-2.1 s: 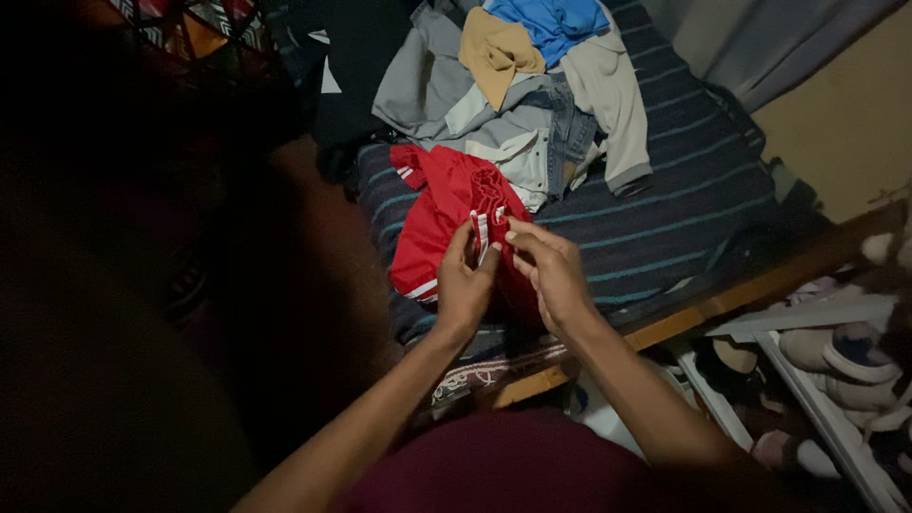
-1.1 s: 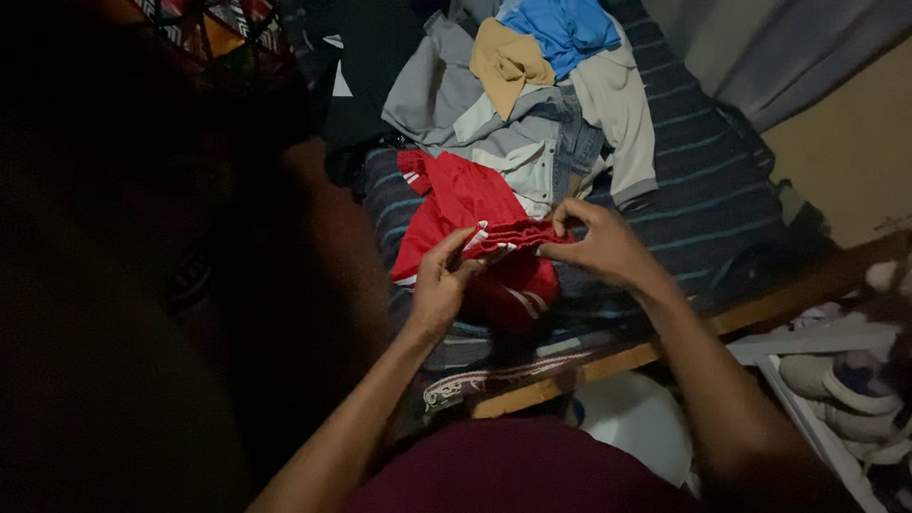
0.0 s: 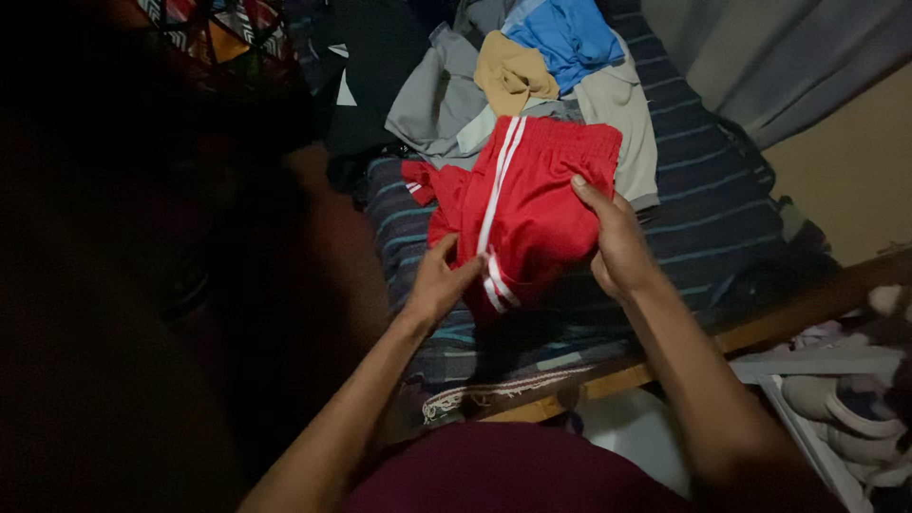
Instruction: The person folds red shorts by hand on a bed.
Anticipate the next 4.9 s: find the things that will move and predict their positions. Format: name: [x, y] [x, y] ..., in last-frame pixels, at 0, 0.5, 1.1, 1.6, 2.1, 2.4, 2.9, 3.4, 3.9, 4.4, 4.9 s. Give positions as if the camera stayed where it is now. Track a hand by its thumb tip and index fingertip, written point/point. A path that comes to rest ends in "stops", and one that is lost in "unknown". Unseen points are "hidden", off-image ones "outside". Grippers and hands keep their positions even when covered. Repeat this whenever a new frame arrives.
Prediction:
red shorts with white stripes: [524, 211] [536, 202] [511, 221] [525, 243] [537, 258] [517, 261] [495, 246] [487, 258] [489, 262] [498, 266] [504, 260]
left hand: [485, 259]/[465, 239] [441, 215]/[456, 218] [438, 177]/[464, 166] [439, 175]/[457, 171] [464, 240]/[477, 233] [435, 190]/[449, 193] [425, 209]/[443, 206] [413, 212]/[448, 217] [415, 211]/[449, 214] [415, 224]/[444, 224] [420, 226]/[439, 217]
right hand: [582, 180]/[560, 170] [631, 183]/[598, 176] [570, 248]/[560, 223] [605, 199]/[559, 191] [641, 193]/[598, 187] [587, 230]/[573, 231] [596, 221]/[561, 189] [581, 230]/[551, 210] [558, 247]/[564, 246] [597, 215]/[599, 218] [610, 214]/[595, 208]

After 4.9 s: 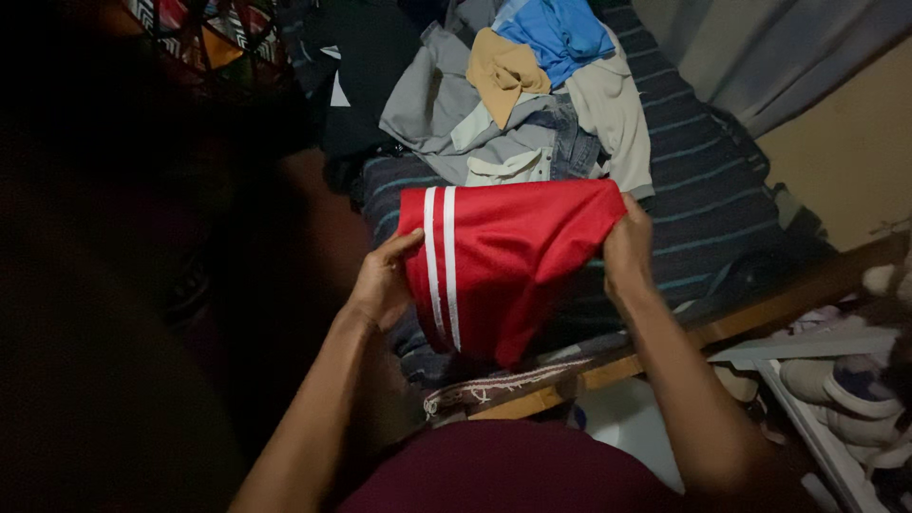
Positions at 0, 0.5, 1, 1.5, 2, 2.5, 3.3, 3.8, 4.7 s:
red shorts with white stripes: [502, 261] [525, 257] [514, 276] [512, 271] [499, 283] [501, 284] [523, 285] [548, 275] [519, 234]
left hand: [416, 230]/[435, 220] [417, 230]/[439, 224] [452, 227]/[469, 229] [465, 241]/[476, 240] [451, 238]/[475, 248] [458, 254]/[475, 259] [475, 238]/[490, 230] [502, 238]/[513, 233] [493, 256]/[491, 246]
right hand: [607, 211]/[592, 205] [627, 184]/[571, 181] [595, 211]/[545, 215] [578, 230]/[544, 219] [564, 234]/[549, 230] [548, 248]/[553, 267] [568, 282]/[587, 245] [586, 266]/[592, 203] [569, 209]/[542, 205]

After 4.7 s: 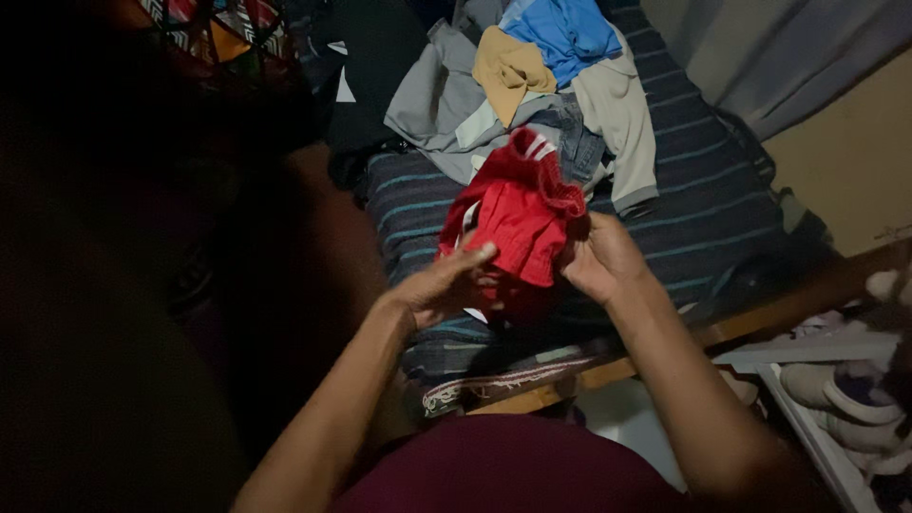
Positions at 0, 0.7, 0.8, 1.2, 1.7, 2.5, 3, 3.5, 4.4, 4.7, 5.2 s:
red shorts with white stripes: [516, 228] [490, 244] [488, 241] [495, 249] [483, 264] [489, 260] [487, 263] [491, 262] [506, 250] [493, 249] [499, 252]
left hand: [489, 249]/[487, 240] [460, 216]/[467, 207] [447, 214]/[455, 205] [443, 227]/[448, 228] [460, 222]/[484, 224] [472, 234]/[489, 237] [496, 244]/[480, 221] [470, 233]/[474, 229] [459, 220]/[476, 233] [431, 194]/[457, 191] [456, 220]/[474, 231]
right hand: [566, 205]/[539, 201] [523, 233]/[513, 208] [536, 216]/[526, 233] [559, 200]/[565, 210] [512, 247]/[498, 220] [512, 270]/[508, 215] [498, 279]/[491, 229] [510, 265]/[502, 239] [569, 219]/[538, 210] [527, 262]/[511, 251] [550, 236]/[527, 226]

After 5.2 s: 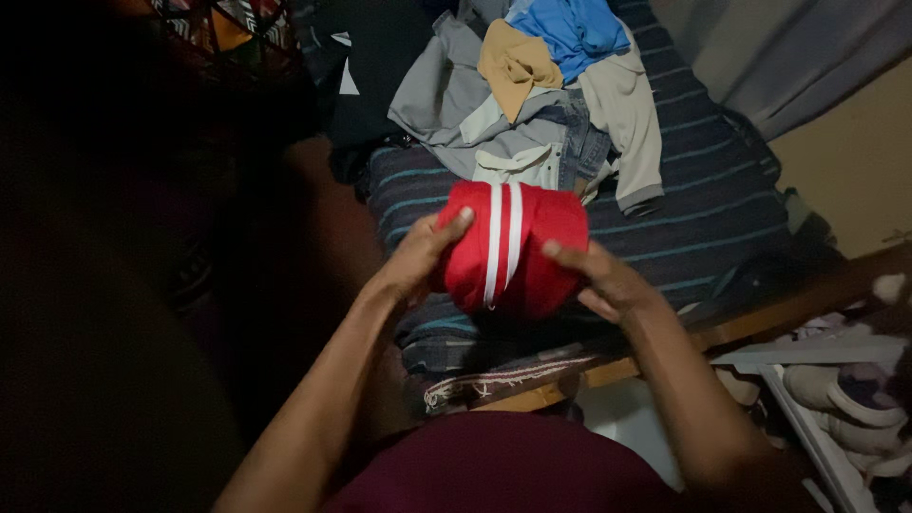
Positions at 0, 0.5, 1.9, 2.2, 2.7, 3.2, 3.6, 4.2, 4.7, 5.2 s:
red shorts with white stripes: [510, 248] [521, 247] [509, 254] [515, 254] [536, 242] [550, 245] [533, 248] [513, 253] [513, 240] [482, 238]
left hand: [469, 215]/[484, 227] [422, 211]/[452, 226] [415, 214]/[435, 224] [412, 209]/[437, 220] [439, 214]/[463, 221] [493, 269]/[510, 264] [450, 206]/[476, 207] [472, 241]/[478, 224] [454, 200]/[463, 189] [444, 199]/[448, 187]
right hand: [563, 233]/[539, 222] [579, 203]/[552, 199] [577, 221]/[552, 211] [590, 215]/[565, 206] [612, 201]/[568, 194] [621, 205]/[585, 191] [615, 202]/[578, 194] [607, 197]/[574, 182] [591, 192]/[577, 172] [549, 229]/[548, 239]

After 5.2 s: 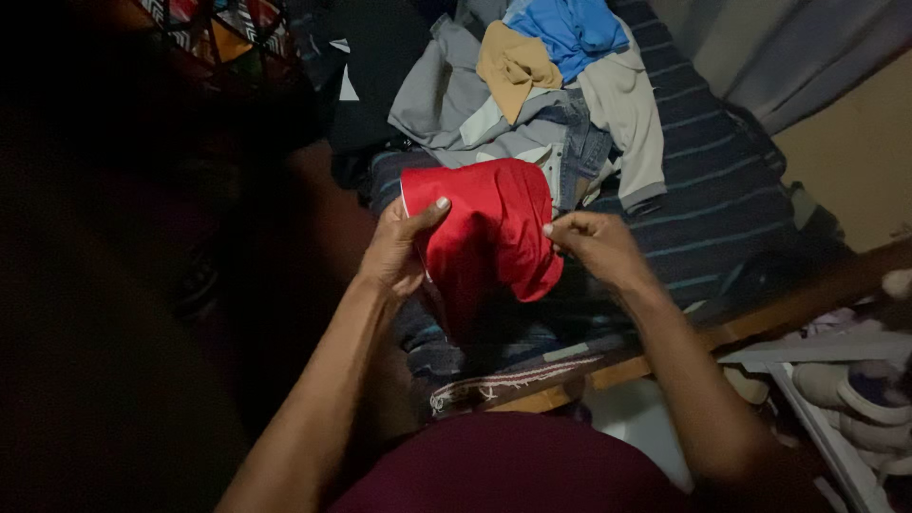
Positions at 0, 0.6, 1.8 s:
red shorts with white stripes: [482, 239] [510, 243] [522, 265]
right hand: [549, 228]/[548, 238] [624, 167]/[584, 181] [586, 224]/[566, 200]

